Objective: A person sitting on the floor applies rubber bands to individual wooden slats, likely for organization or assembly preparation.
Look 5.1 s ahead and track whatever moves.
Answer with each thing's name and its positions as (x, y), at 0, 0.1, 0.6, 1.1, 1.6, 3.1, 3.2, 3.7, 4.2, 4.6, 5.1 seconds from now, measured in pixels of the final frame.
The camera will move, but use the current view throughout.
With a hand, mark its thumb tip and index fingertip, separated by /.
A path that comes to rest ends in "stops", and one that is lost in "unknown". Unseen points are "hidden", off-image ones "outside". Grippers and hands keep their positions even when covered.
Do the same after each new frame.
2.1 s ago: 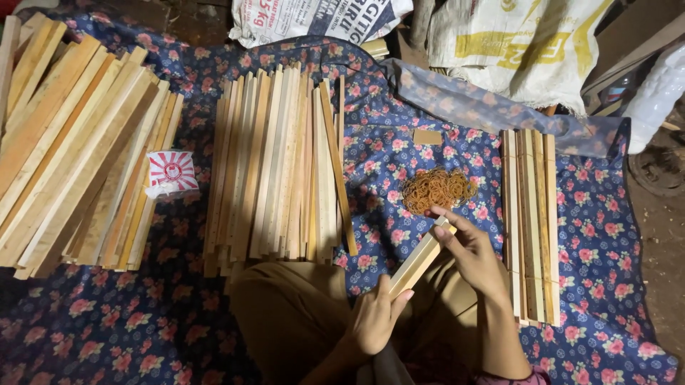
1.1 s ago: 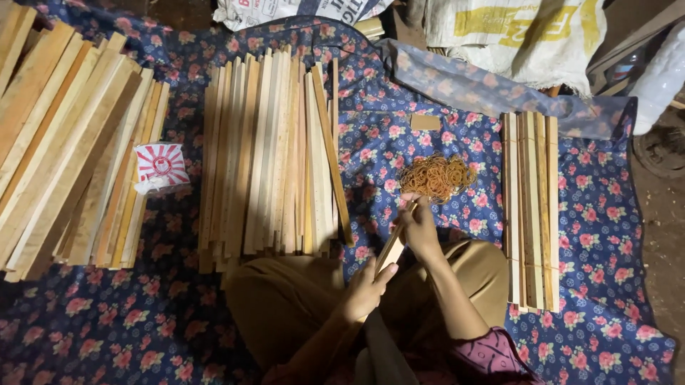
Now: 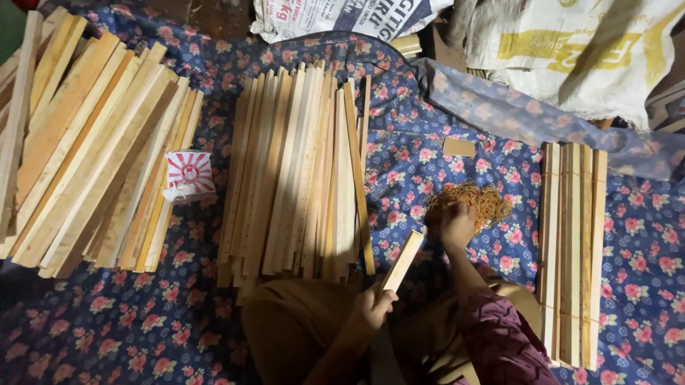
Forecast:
bundle of pale wooden slats: (395, 278) (395, 278) (394, 277) (396, 286) (396, 289) (415, 309) (417, 311) (419, 318) (421, 304) stops
orange rubber band: hidden hidden (452, 225) (415, 286) (468, 283) (440, 284) (440, 289) (450, 298) (444, 284) hidden hidden
left hand: (389, 295)/(395, 300) (389, 294)/(395, 300) (387, 292)/(394, 300) (389, 289)/(409, 291) (390, 296)/(406, 302) (408, 328)/(414, 331) (408, 331)/(414, 332) (412, 337)/(414, 335) (419, 322)/(416, 318) (418, 314)/(414, 316) (420, 307)/(413, 314)
right hand: (448, 207)/(451, 207) (451, 198)/(453, 200) (449, 226)/(448, 223) (422, 285)/(418, 289) (446, 269)/(439, 257) (463, 273)/(462, 251) (456, 280)/(461, 252) (451, 270)/(447, 263) (469, 277)/(441, 252) (438, 281)/(408, 277) (428, 276)/(409, 275)

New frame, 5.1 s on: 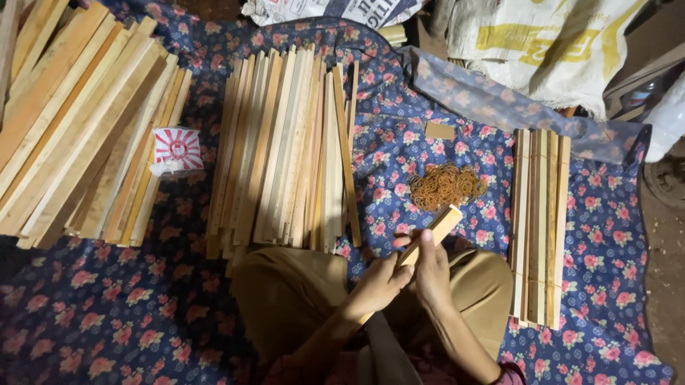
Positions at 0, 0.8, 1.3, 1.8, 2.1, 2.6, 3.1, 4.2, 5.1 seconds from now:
bundle of pale wooden slats: (411, 255) (280, 295) (303, 209) (314, 112) (423, 142) (410, 235) (406, 267) (417, 272) (427, 285)
left hand: (412, 261)/(405, 268) (407, 307)/(397, 289) (398, 246)/(394, 221) (363, 152)/(337, 138) (430, 180)/(432, 161) (392, 270)/(398, 270) (395, 293)/(400, 290) (409, 294)/(392, 281) (429, 313)/(410, 303)
right hand: (420, 231)/(402, 232) (414, 312)/(411, 250) (398, 288)/(404, 276) (375, 250)/(389, 232) (337, 303)/(332, 282) (393, 291)/(380, 276) (435, 252)/(425, 236) (424, 264)/(420, 260) (434, 276)/(431, 264)

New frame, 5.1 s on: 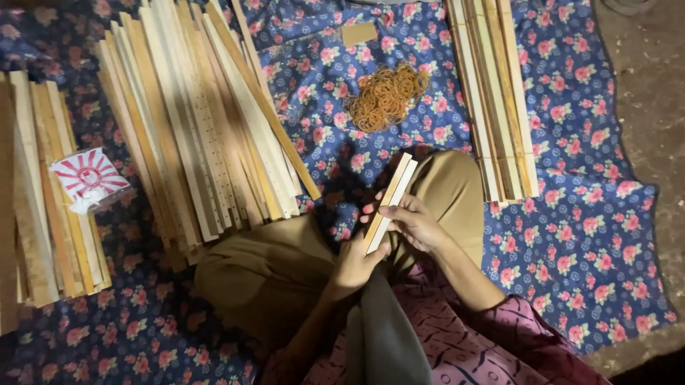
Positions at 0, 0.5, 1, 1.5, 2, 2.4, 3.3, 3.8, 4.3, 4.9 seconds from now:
bundle of pale wooden slats: (382, 219) (376, 206) (344, 214) (345, 207) (345, 209) (353, 211) (329, 201) (366, 238) (343, 256) (353, 263)
orange rubber band: hidden hidden hidden hidden (382, 159) (377, 163) (357, 198) (389, 212) (343, 239) (369, 242)
left hand: (392, 246)/(376, 240) (379, 225)/(366, 221) (342, 223)/(352, 231) (342, 219)/(352, 227) (344, 212)/(353, 216) (353, 218)/(357, 220) (325, 207)/(326, 181) (359, 255)/(358, 226) (326, 269)/(352, 254) (347, 269)/(357, 267)
right hand: (383, 210)/(378, 198) (365, 211)/(370, 211) (394, 129)/(392, 126) (377, 130)/(376, 126) (385, 148)/(374, 140) (379, 168)/(369, 148) (418, 196)/(415, 187) (380, 197)/(369, 175) (378, 247)/(357, 190) (386, 252)/(366, 226)

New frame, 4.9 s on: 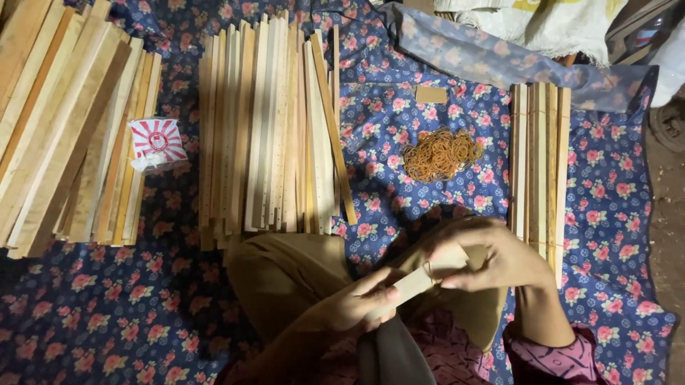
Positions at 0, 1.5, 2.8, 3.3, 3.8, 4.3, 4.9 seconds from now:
bundle of pale wooden slats: (404, 289) (380, 260) (306, 190) (308, 195) (313, 196) (322, 151) (355, 187)
orange rubber band: hidden hidden (230, 140) (235, 116) (239, 89) (245, 59) (309, 93)
orange rubber band: (429, 273) hidden hidden hidden hidden (415, 266) hidden
left hand: (393, 293)/(401, 295) (437, 229)/(429, 218) (436, 254)/(428, 226) (236, 129)/(251, 111) (251, 136)/(266, 123) (297, 119)/(312, 114) (366, 184)/(367, 181)
right hand: (442, 288)/(432, 257) (475, 185)/(453, 182) (416, 270)/(425, 257) (393, 300)/(397, 289) (387, 297)/(391, 275) (419, 252)/(404, 271) (380, 278)/(384, 284)

